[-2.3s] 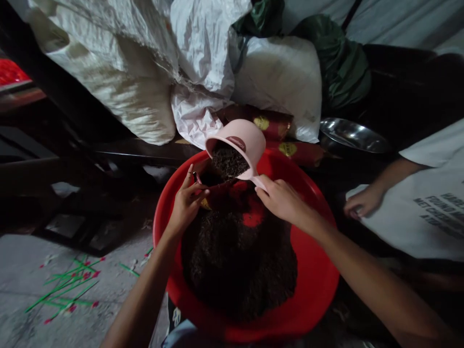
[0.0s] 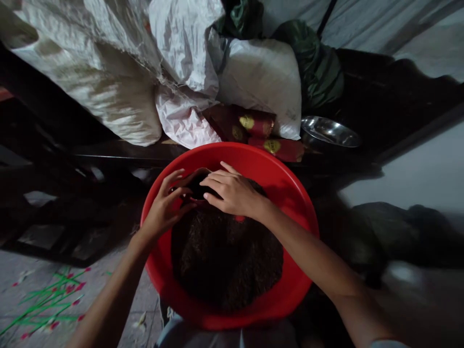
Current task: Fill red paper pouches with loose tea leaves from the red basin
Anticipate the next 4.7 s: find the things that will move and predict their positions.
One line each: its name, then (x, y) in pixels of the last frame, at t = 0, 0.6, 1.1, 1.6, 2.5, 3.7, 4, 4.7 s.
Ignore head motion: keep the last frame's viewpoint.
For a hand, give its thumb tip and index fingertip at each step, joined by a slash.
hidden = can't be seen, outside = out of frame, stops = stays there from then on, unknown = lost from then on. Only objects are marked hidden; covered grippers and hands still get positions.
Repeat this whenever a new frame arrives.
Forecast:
red paper pouch: (201, 189) (205, 192) (240, 192) (230, 193) (241, 220) (234, 226) (232, 221) (235, 224)
left hand: (194, 200)/(193, 195) (177, 193)/(181, 195) (214, 188)/(216, 190) (203, 185)/(204, 186) (211, 220)/(220, 222) (209, 229)/(217, 237) (194, 222)/(199, 225) (202, 227)/(207, 237)
right hand: (202, 198)/(199, 188) (234, 185)/(226, 190) (259, 192)/(263, 179) (252, 209)/(246, 209) (269, 220)/(266, 220) (233, 228)/(235, 234) (308, 211)/(308, 218) (269, 220)/(263, 223)

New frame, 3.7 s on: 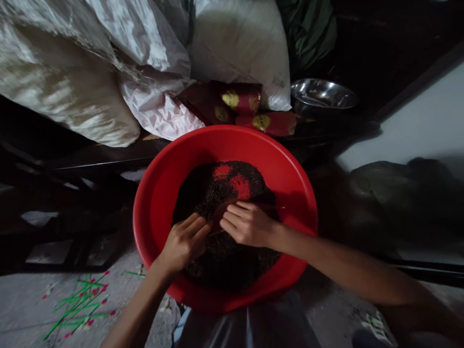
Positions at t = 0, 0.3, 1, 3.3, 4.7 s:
red paper pouch: (268, 124) (268, 124) (268, 124) (268, 124) (296, 111)
left hand: (200, 227)/(210, 233) (185, 221)/(190, 223) (192, 226)/(200, 235) (222, 274)/(232, 264) unknown
right hand: (226, 221)/(229, 226) (302, 189)/(303, 196) (262, 206)/(257, 209) (306, 261)/(304, 267) (327, 116)/(328, 119)

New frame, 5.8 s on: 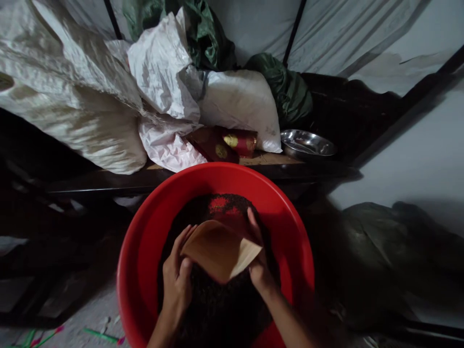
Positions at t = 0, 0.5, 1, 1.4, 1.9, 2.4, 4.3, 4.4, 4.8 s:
red paper pouch: (222, 246) (215, 227) (211, 226) (219, 213) (219, 210) (214, 215) (208, 214) (209, 215) (210, 211)
left hand: (191, 253)/(190, 229) (188, 228)/(184, 211) (190, 223)/(193, 212) (198, 217)/(199, 212) (209, 220)/(211, 216) (199, 210)/(199, 202) (195, 202)/(199, 199) (199, 203)/(202, 200) (211, 208)/(213, 200)
right hand: (242, 245)/(252, 215) (255, 218)/(255, 205) (237, 251)/(235, 239) (227, 289)/(221, 272) (223, 242)/(216, 233) (241, 213)/(235, 209) unknown

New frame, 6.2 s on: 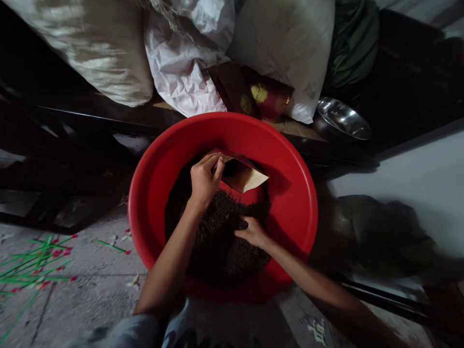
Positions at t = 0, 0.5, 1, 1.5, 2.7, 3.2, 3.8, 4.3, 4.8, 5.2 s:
red paper pouch: (239, 173) (234, 161) (243, 170) (239, 174) (238, 172) (232, 156) (217, 178) (219, 179) (226, 172) (226, 175)
left hand: (224, 157)/(227, 158) (227, 159)/(229, 151) (224, 160)/(227, 154) (218, 158)/(222, 155) (225, 160)/(226, 154) (206, 215)/(199, 192) (203, 212)/(200, 196) (190, 190)/(178, 171) (222, 179)/(225, 166) (219, 174)/(222, 172)
right hand: (234, 232)/(231, 225) (237, 162)/(230, 152) (234, 214)/(234, 204) (210, 254)/(210, 232) (254, 173)/(252, 178) (252, 141)/(248, 138) (237, 171)/(234, 161) (235, 173)/(231, 166) (234, 177)/(230, 172) (233, 177)/(229, 171)

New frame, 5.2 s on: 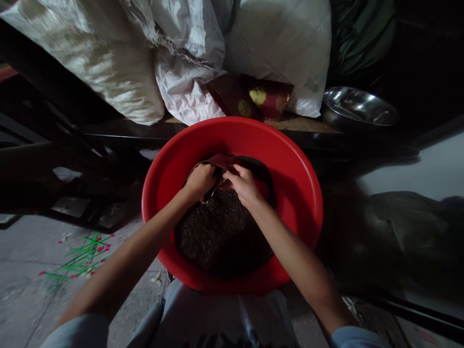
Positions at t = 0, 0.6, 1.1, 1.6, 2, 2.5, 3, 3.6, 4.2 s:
red paper pouch: (218, 173) (214, 176) (208, 185) (210, 186) stops
left hand: (216, 173)/(219, 172) (217, 181)/(216, 181) (210, 236)/(217, 233) (211, 247)/(208, 250) (218, 239)/(218, 243) (225, 237)/(221, 228) (230, 239)/(229, 240) (219, 217)/(219, 215) (189, 191)/(189, 180)
right hand: (224, 174)/(222, 169) (221, 177)/(220, 174) (218, 181)/(217, 178) (218, 183)/(218, 179) (222, 183)/(222, 180) (224, 184)/(222, 180) (224, 186)/(222, 181) (222, 186)/(220, 182) (234, 166)/(228, 166)

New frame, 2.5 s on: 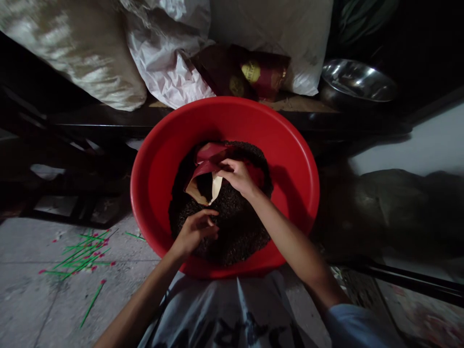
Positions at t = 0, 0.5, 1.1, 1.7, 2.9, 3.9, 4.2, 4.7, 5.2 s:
red paper pouch: (207, 175) (208, 175) (207, 175) (206, 174) (204, 174) (207, 161) (210, 163) (215, 159) (202, 152)
left hand: (221, 227)/(218, 218) (227, 228)/(226, 230) (215, 207)/(215, 205) (180, 182)/(179, 170) (185, 182)/(194, 170) (189, 136)/(195, 142) (190, 139)/(193, 141) (196, 133)/(199, 138) (188, 155)/(189, 137)
right hand: (218, 172)/(216, 168) (218, 174)/(216, 169) (216, 175)/(214, 171) (227, 152)/(221, 153) (249, 199)/(255, 198) (239, 208)/(242, 205) (237, 212)/(238, 208) (245, 153)/(241, 151) (204, 149)/(199, 147)

